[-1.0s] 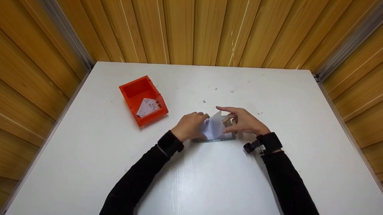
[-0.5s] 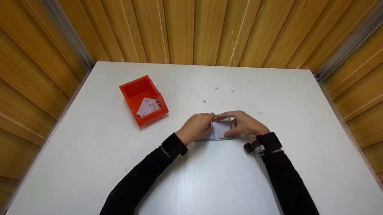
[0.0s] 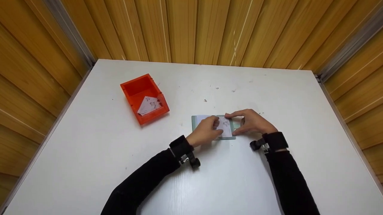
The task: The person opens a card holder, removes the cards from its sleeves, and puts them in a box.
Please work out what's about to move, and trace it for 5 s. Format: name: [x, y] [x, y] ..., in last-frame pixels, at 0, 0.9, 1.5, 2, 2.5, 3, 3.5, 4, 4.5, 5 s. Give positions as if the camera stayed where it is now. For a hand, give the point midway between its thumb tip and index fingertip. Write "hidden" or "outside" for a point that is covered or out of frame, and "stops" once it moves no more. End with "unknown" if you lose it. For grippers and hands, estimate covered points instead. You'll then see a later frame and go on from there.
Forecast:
white printed card: [225, 127] [224, 127] [222, 127] [222, 127] [222, 126] [223, 127] [223, 127] [221, 126] [212, 125] hidden
left hand: [224, 128] [224, 127] [222, 129] [219, 122] [218, 125] [221, 124] [222, 124] [220, 124] [211, 124] unknown

